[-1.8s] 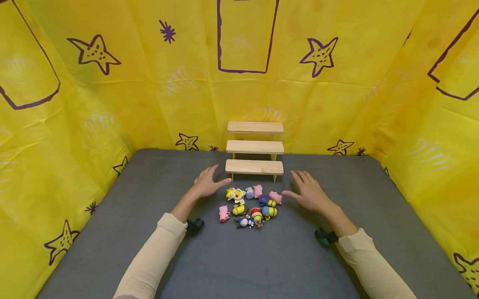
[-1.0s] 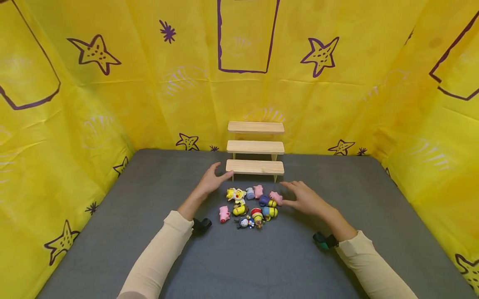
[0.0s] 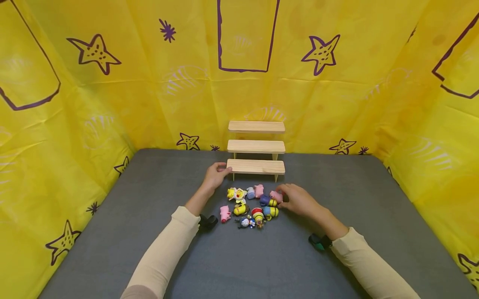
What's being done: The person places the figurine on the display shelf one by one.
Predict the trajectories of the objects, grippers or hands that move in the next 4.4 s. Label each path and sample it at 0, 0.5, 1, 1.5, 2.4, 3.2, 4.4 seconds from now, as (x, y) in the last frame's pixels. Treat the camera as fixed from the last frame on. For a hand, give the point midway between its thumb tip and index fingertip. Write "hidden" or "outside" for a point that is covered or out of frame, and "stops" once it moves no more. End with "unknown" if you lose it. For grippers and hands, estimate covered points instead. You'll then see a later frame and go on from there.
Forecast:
pink pig figurine: (276, 196) (276, 195) (274, 193) (277, 189) (269, 165) (250, 158) (240, 162)
right hand: (275, 201) (272, 198) (271, 195) (276, 189) (267, 165) (247, 157) (237, 159)

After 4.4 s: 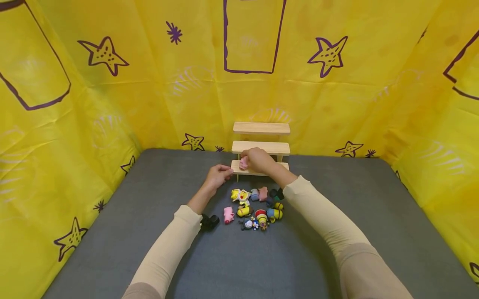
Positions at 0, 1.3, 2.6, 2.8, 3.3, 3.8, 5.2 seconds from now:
right hand: (242, 161) (245, 161) (273, 217) (272, 218) (271, 216) (271, 215) (275, 206)

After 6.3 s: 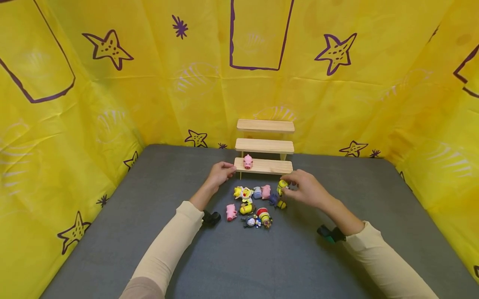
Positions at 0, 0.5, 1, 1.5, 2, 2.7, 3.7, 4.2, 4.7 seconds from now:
minion figurine in light blue overalls: (282, 187) (278, 176) (272, 166) (267, 163) (262, 162) stops
right hand: (280, 187) (275, 178) (269, 168) (263, 164) (259, 161) (256, 161) (269, 163) (280, 188) (281, 204)

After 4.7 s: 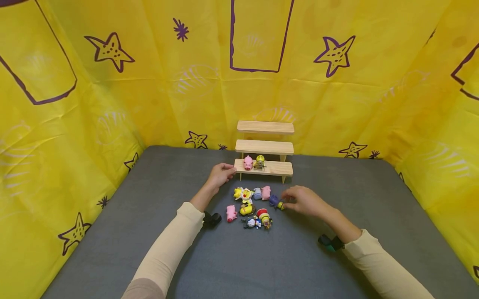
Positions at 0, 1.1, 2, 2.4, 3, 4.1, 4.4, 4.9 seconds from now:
minion figurine in dark blue outfit: (277, 203) (277, 203) (279, 201) (280, 200) (285, 195) (290, 172) (288, 168) (284, 163)
right hand: (281, 205) (277, 208) (280, 204) (283, 203) (287, 196) (290, 171) (288, 166) (283, 159)

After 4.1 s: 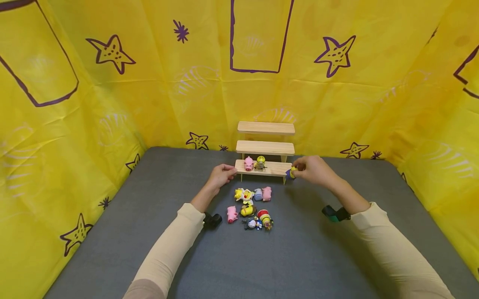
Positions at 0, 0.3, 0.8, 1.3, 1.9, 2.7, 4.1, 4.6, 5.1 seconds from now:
minion figurine in dark blue outfit: (291, 173) (289, 169) (285, 164) (278, 162) (274, 163) stops
right hand: (291, 171) (289, 167) (284, 160) (277, 158) (271, 160) (276, 154) (263, 223) (263, 224) (262, 220)

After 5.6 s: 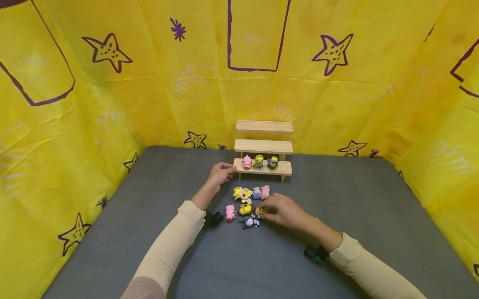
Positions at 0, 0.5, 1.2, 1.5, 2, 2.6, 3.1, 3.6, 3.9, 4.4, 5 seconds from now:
minion figurine in red outfit: (260, 212) (266, 201) (284, 168) (286, 163) stops
pink pig figurine: (265, 192) (265, 192) (265, 192) (265, 192) (265, 192) (265, 192) (265, 192) (265, 192) (265, 192) (266, 197) (266, 203)
right hand: (257, 216) (266, 202) (284, 168) (285, 160) (284, 159) (286, 159) (292, 149) (272, 164) (261, 184) (263, 195) (262, 205)

